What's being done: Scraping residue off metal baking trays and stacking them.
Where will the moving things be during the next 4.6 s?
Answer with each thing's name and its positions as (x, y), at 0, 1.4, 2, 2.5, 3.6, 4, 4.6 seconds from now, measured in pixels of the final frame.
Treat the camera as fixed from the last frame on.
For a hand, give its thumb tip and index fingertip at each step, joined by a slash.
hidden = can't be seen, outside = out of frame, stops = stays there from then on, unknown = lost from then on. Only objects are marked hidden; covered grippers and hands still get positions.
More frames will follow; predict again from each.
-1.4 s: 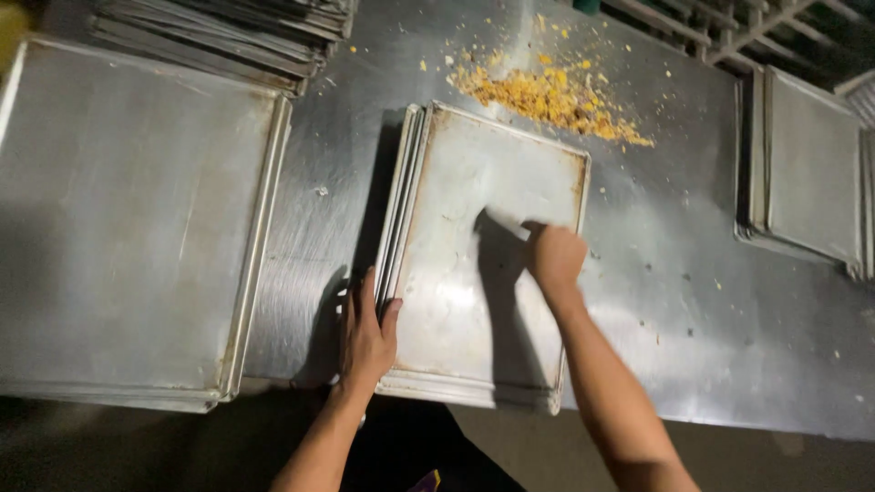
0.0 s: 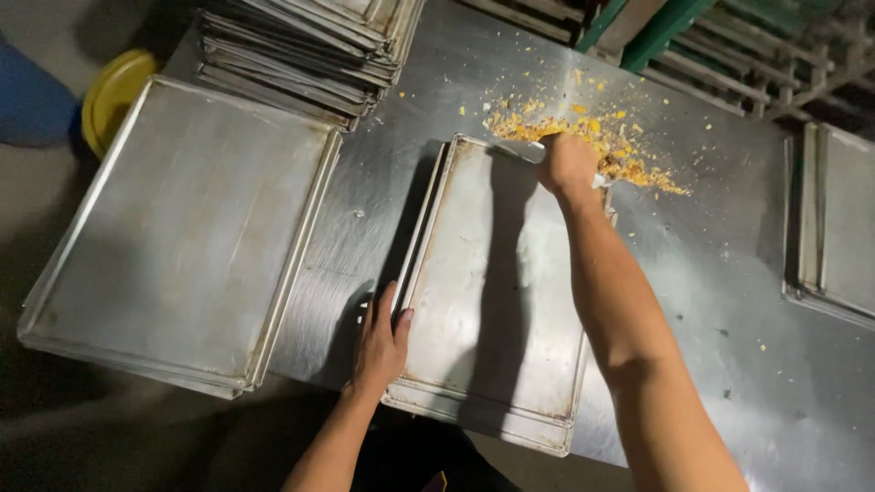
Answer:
white plastic scraper: (544, 154) (690, 340) (643, 354) (536, 368) (534, 152) (519, 206) (508, 401)
metal baking tray: (498, 284) (387, 227) (188, 267) (192, 231) stops
left hand: (411, 314)/(392, 284) (270, 281)/(258, 276) (62, 314)/(56, 281) (271, 297)/(281, 273) (415, 383)/(376, 338) (418, 378)/(383, 338) (416, 388)/(384, 346)
right hand: (553, 162)/(542, 151) (680, 347)/(704, 340) (640, 367)/(667, 355) (550, 402)/(544, 366) (542, 155)/(543, 154) (541, 226)/(521, 205) (532, 428)/(507, 386)

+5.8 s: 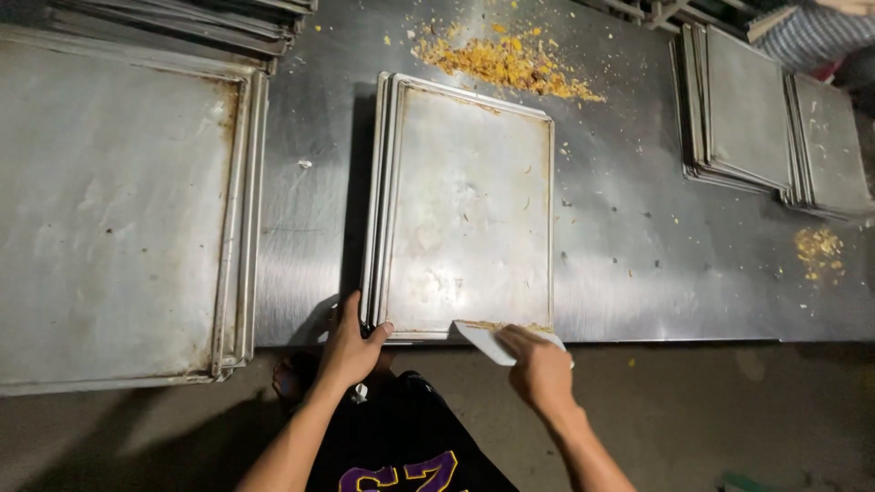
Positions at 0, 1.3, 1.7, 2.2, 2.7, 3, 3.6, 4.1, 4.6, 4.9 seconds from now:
white plastic scraper: (502, 340) (479, 233) (488, 109) (587, 182) (653, 231) (529, 176) (621, 276) (550, 265) (451, 328) (429, 323)
metal baking tray: (469, 212) (469, 212) (469, 212) (469, 212) (429, 171) (589, 98) (140, 332) (136, 213) (87, 201) (87, 201)
left hand: (387, 325)/(352, 291) (372, 327)/(339, 301) (368, 325)/(333, 310) (367, 326)/(354, 333) (294, 182)/(293, 193) (544, 242)/(495, 251) outside outside (357, 321)/(343, 294) (376, 317)/(365, 290)
right hand: (531, 356)/(503, 331) (496, 226)/(484, 221) (497, 110)/(496, 108) (581, 187)/(598, 168) (648, 241)/(665, 231) (539, 180)/(548, 167) (617, 276)/(636, 267) (548, 284)/(554, 270) (484, 345)/(444, 323) (459, 336)/(433, 310)

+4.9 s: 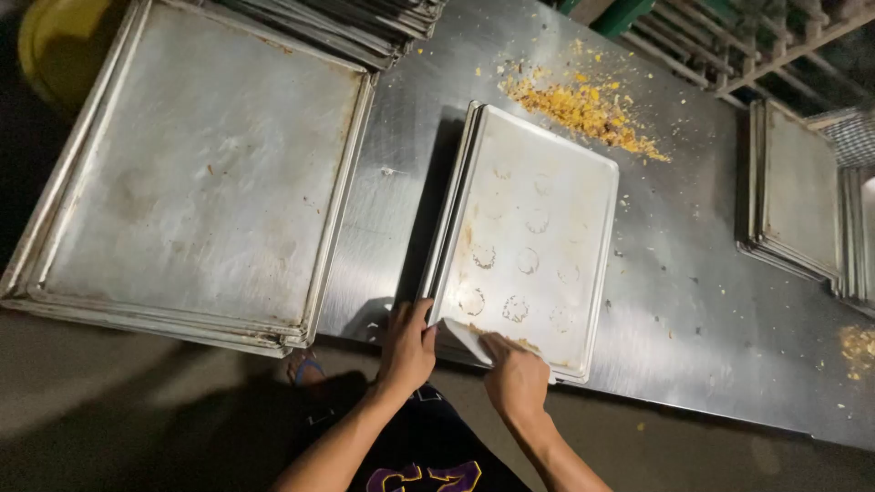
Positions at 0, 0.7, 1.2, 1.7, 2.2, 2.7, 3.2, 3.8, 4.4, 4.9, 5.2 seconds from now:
white plastic scraper: (479, 343) (516, 185) (502, 354) (523, 162) (541, 157) (545, 371) (550, 199) (579, 191) (507, 283) (577, 115) (640, 259)
metal baking tray: (526, 239) (526, 239) (526, 239) (526, 239) (526, 239) (526, 239) (526, 239) (526, 239) (526, 239) (526, 239) (511, 262)
left hand: (435, 327)/(430, 299) (431, 322)/(424, 293) (432, 327)/(425, 300) (430, 329)/(425, 300) (434, 323)/(427, 294) (446, 332)/(440, 305) (441, 337)/(437, 310) (442, 327)/(430, 319) (438, 333)/(425, 333) (425, 337)/(414, 336) (414, 337)/(404, 339)
right hand: (506, 361)/(485, 331) (536, 196)/(518, 177) (522, 376)/(494, 343) (529, 165)/(529, 167) (556, 174)/(546, 154) (559, 394)/(541, 358) (563, 216)/(560, 208) (590, 204)/(584, 186) (511, 291)/(496, 274) (584, 131)/(584, 114) (653, 262)/(663, 245)

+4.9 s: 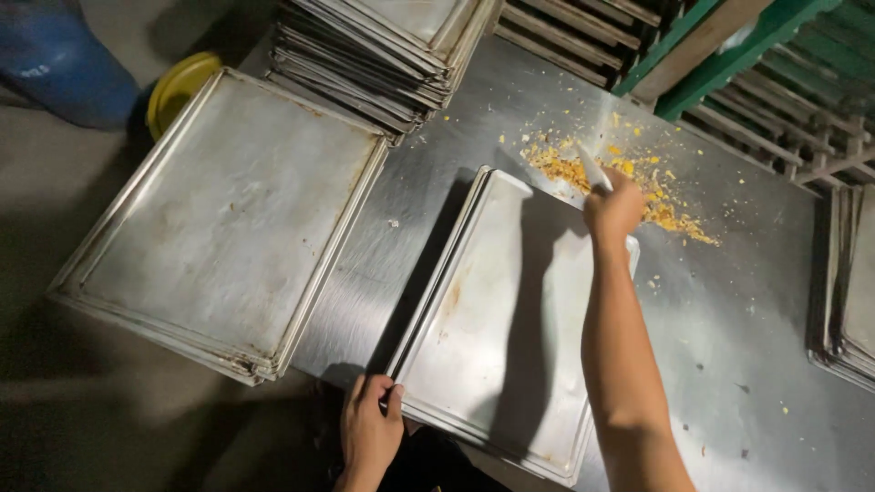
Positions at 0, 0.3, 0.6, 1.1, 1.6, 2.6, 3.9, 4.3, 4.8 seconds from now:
white plastic scraper: (595, 172) (662, 334) (697, 395) (618, 229) (679, 377) (498, 403) (558, 180) (559, 286) (523, 445)
metal baking tray: (513, 321) (513, 318) (515, 259) (658, 184) (212, 301) (244, 214) stops
left hand: (401, 384)/(390, 381) (396, 382)/(387, 382) (402, 244)/(398, 247) (546, 332)/(495, 331) (11, 406)/(35, 394) (181, 313)/(160, 308) (426, 391)/(431, 405) (432, 385)/(435, 403) (431, 393)/(435, 412)
right hand: (602, 189)/(602, 171) (674, 340)/(692, 321) (704, 411)/(722, 395) (616, 253)/(627, 251) (677, 379)/(712, 369) (525, 447)/(513, 403) (569, 187)/(567, 181) (579, 311)/(565, 286) (550, 480)/(530, 435)

